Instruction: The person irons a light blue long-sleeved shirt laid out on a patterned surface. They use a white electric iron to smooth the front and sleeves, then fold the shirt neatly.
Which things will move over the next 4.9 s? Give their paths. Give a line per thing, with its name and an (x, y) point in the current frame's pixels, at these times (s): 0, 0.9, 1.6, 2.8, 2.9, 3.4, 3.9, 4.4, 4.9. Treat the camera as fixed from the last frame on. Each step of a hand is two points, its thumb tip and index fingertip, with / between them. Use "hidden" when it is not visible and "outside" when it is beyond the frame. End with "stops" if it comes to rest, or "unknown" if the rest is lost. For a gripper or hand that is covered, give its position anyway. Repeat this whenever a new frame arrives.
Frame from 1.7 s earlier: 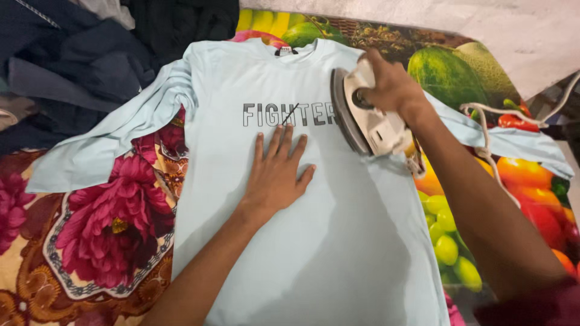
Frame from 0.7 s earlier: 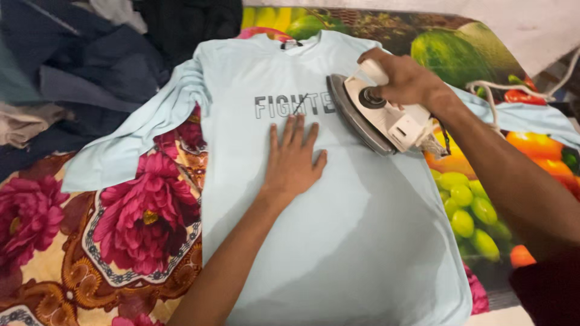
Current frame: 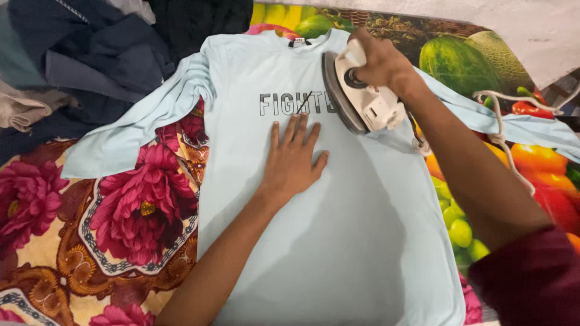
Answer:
white electric iron: (362, 89) (350, 119) (345, 123) (347, 116) (343, 115) (343, 108) (336, 106) (328, 148) (317, 131)
light blue long-sleeved shirt: (322, 174) (299, 180) (292, 184) (291, 175) (290, 172) (291, 161) (287, 179) stops
left hand: (325, 153)/(315, 122) (110, 164)/(96, 152) outside (199, 82)/(189, 66) (205, 67)/(199, 57) (201, 30)/(197, 23) (260, 110)/(250, 71) (227, 211)/(217, 175) (258, 242)/(253, 201)
right hand: (357, 72)/(353, 38) (344, 104)/(339, 71) (339, 109)/(333, 78) (341, 102)/(336, 72) (339, 101)/(335, 70) (344, 96)/(338, 65) (333, 90)/(326, 58) (322, 138)/(306, 109) (321, 119)/(316, 90)

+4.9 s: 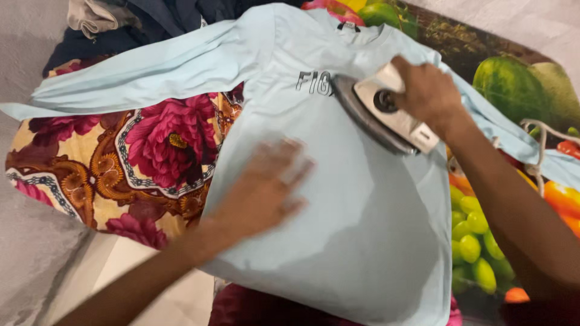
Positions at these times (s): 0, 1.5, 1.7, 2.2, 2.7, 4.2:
white electric iron: (384, 110) (349, 108) (346, 79) (342, 60) (328, 39) (337, 176)
left hand: (302, 204)/(308, 162) (271, 111)/(254, 78) (272, 120)/(255, 85) (279, 120)/(266, 84) (278, 118)/(267, 83) (279, 216)/(269, 169)
right hand: (393, 98)/(398, 67) (361, 96)/(354, 70) (356, 66)/(358, 37) (350, 45)/(346, 15) (337, 24)/outside (355, 166)/(342, 146)

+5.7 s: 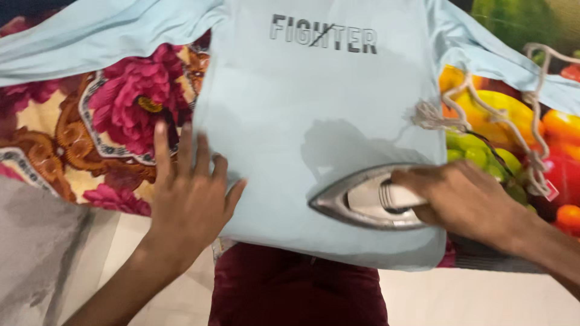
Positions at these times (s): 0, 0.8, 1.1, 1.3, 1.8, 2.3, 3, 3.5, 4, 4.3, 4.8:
white electric iron: (376, 197) (441, 87) (418, 177) (415, 175) (391, 173) (352, 158) (274, 167) (210, 182) (212, 205) (233, 208) (406, 204)
light blue long-sleeved shirt: (322, 104) (322, 104) (322, 104) (322, 104) (322, 104) (322, 104) (322, 104) (305, 111) (309, 114) (334, 92) (334, 92)
left hand: (241, 183)/(217, 155) (319, 151)/(320, 110) (318, 151)/(319, 110) (319, 151)/(320, 110) (314, 150)/(315, 111) (230, 147)/(216, 106) (183, 180)/(156, 144) (160, 236)/(138, 236) (142, 235)/(124, 228) (124, 233)/(109, 227) (261, 157)/(250, 116)
right hand: (415, 209)/(387, 174) (442, 60)/(458, 51) (444, 189)/(439, 167) (451, 182)/(429, 148) (429, 169)/(405, 148) (379, 148)/(370, 127) (291, 158)/(280, 142) (220, 167)/(211, 143) (223, 198)/(207, 166) (268, 199)/(233, 177) (436, 212)/(426, 192)

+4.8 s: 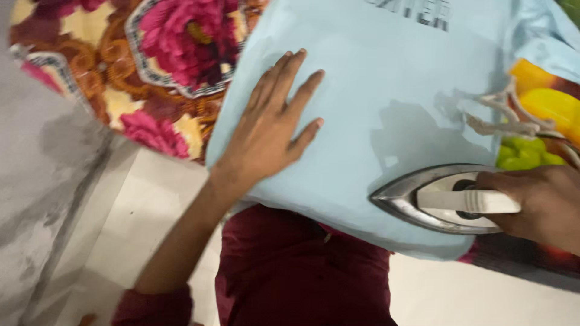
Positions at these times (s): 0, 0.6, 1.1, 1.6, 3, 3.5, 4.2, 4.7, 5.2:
white electric iron: (444, 199) (512, 130) outside outside outside outside outside outside outside
left hand: (316, 121)/(314, 76) (378, 84)/(386, 24) (423, 16)/outside (427, 11)/outside (429, 8)/outside (434, 4)/outside (439, 2)/outside outside outside
right hand: (475, 212)/(470, 191) (537, 121)/(558, 78) outside outside outside outside outside outside outside

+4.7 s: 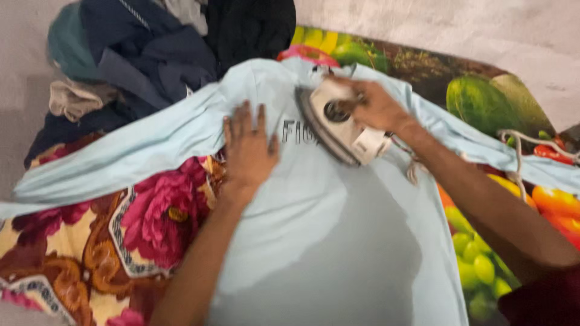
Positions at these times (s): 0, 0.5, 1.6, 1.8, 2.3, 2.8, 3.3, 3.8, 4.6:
white electric iron: (342, 122) (313, 83) (303, 90) (300, 94) (292, 90) (320, 143) (388, 142) (384, 105) (385, 153)
left hand: (278, 137)/(263, 106) (253, 121)/(235, 91) (244, 88)/(229, 60) (243, 88)/(228, 61) (244, 88)/(228, 59) (241, 91)/(226, 66) (254, 95)/(253, 67) (304, 143)/(300, 113) (305, 144)/(300, 114)
right hand: (344, 109)/(334, 79) (317, 61)/(307, 30) (298, 70)/(288, 40) (290, 73)/(278, 38) (287, 67)/(277, 34) (321, 132)/(306, 97) (390, 126)/(392, 85) (397, 87)/(393, 53) (386, 141)/(384, 105)

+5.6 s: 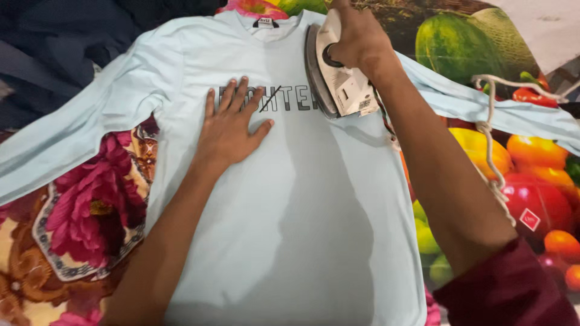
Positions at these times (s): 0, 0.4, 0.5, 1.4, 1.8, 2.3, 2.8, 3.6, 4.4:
white electric iron: (338, 72) (342, 131) (352, 156) (366, 128) (365, 128) (345, 192) (311, 143) (318, 182) (329, 247)
left hand: (269, 124)/(260, 88) (263, 129)/(253, 96) (263, 130)/(253, 97) (263, 137)/(260, 105) (229, 191)/(223, 155) (203, 229)/(200, 186) (198, 235)/(193, 196) (192, 247)/(187, 204) (212, 265)/(203, 220)
right hand: (336, 51)/(335, 3) (341, 117)/(331, 83) (349, 143)/(334, 105) (370, 112)/(359, 77) (362, 107)/(352, 76) (353, 189)/(320, 157) (325, 126)/(313, 104) (333, 169)/(328, 151) (361, 242)/(330, 209)

